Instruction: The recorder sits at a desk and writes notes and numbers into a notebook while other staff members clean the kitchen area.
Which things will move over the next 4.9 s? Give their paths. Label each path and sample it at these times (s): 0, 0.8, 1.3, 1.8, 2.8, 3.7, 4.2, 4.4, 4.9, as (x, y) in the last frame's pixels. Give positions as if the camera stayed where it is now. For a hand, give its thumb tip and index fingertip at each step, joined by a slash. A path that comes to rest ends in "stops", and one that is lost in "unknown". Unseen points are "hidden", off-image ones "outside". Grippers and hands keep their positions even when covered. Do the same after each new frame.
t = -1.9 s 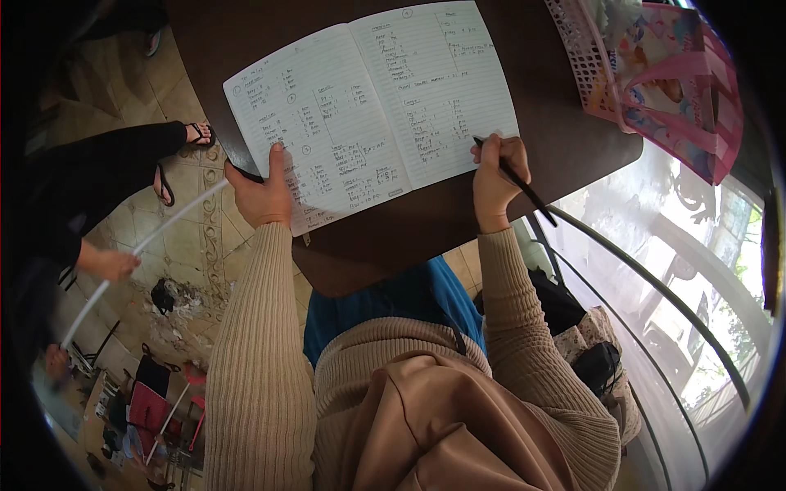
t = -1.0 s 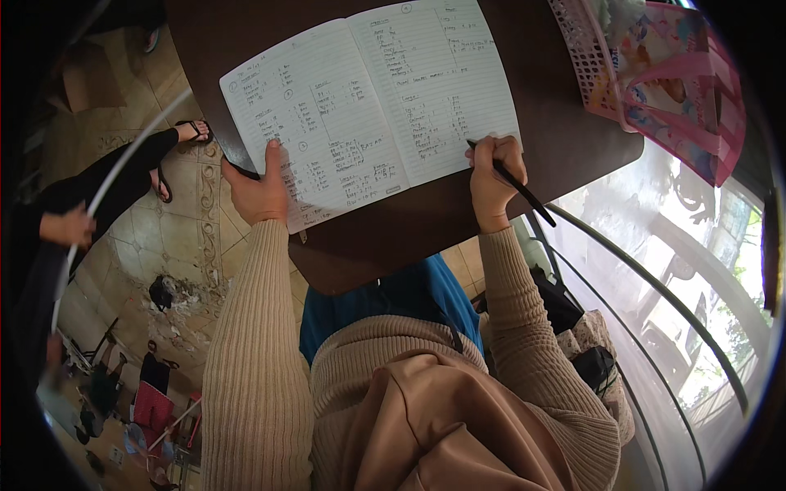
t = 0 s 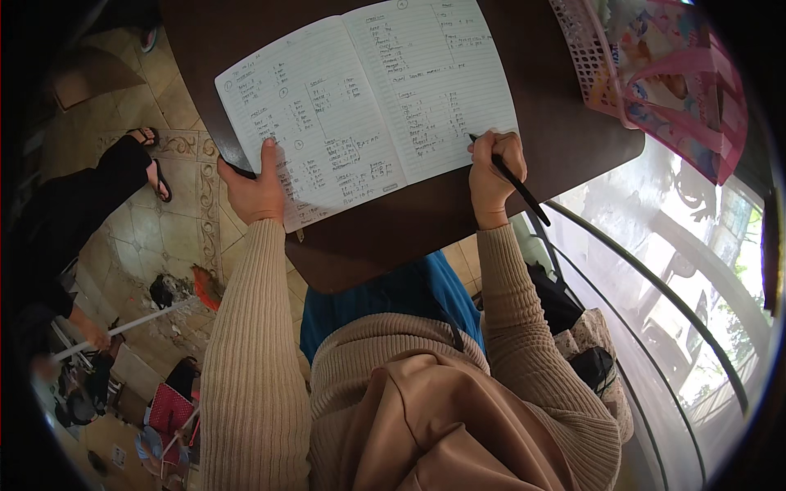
black pen: (511, 178) (507, 183) (503, 184) (508, 183) (505, 182) (526, 174) (551, 179) (517, 162) (497, 152)
open lined notebook: (372, 104) (374, 104) (372, 105) (371, 108) (368, 110) (340, 95) (380, 92) (366, 97) (370, 99)
left hand: (273, 140)/(220, 155) (273, 141)/(220, 154) (271, 140)/(222, 152) (271, 141)/(223, 151) (269, 142)/(222, 155) (254, 137)/(227, 149) (266, 141)/(223, 150) (258, 146)/(225, 148) (243, 105)/(207, 121)
right hand: (485, 134)/(492, 157) (477, 141)/(487, 163) (474, 141)/(483, 161) (480, 141)/(490, 161) (479, 140)/(488, 162) (518, 128)/(516, 137) (543, 138)/(530, 137) (509, 122)/(516, 113) (477, 124)/(493, 105)

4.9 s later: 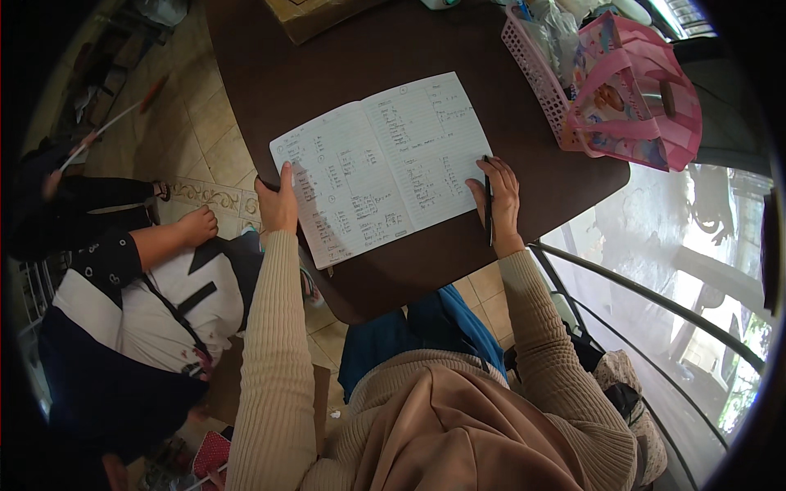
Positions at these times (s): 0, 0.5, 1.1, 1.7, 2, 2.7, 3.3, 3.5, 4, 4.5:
black pen: (489, 203) (494, 201) (487, 212) (501, 173) (491, 143) stops
left hand: (290, 167)/(260, 177) (294, 164)/(259, 178) (282, 143)/(257, 163) (255, 87)/(239, 117) (251, 89)/(237, 121) (250, 89)/(234, 124) stops
right hand: (471, 182)/(481, 164) (475, 182)/(484, 165) (471, 189)/(482, 173) (484, 141)/(480, 135) (470, 116)/(473, 118) stops

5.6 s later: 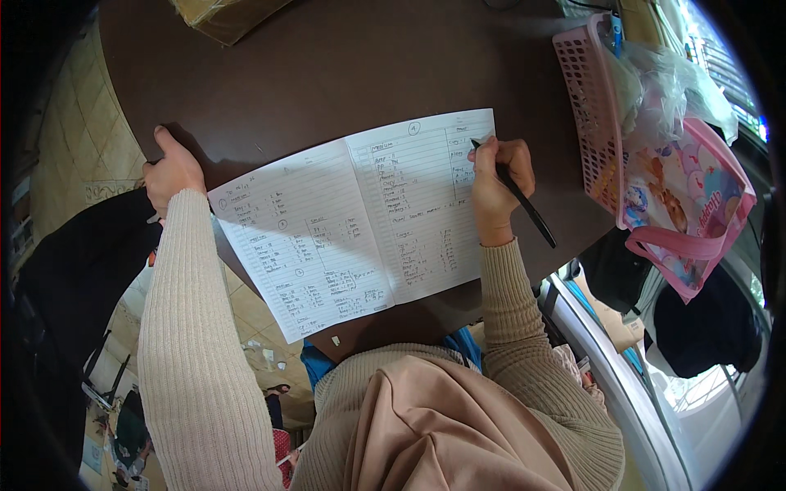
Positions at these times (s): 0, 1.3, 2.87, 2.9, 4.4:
black pen: (515, 190) (516, 192) (536, 239) (536, 239) (406, 258)
right hand: (486, 140)/(493, 166) (488, 140)/(495, 167) (531, 194)/(526, 196) (529, 194)/(524, 196) (379, 224)/(377, 207)

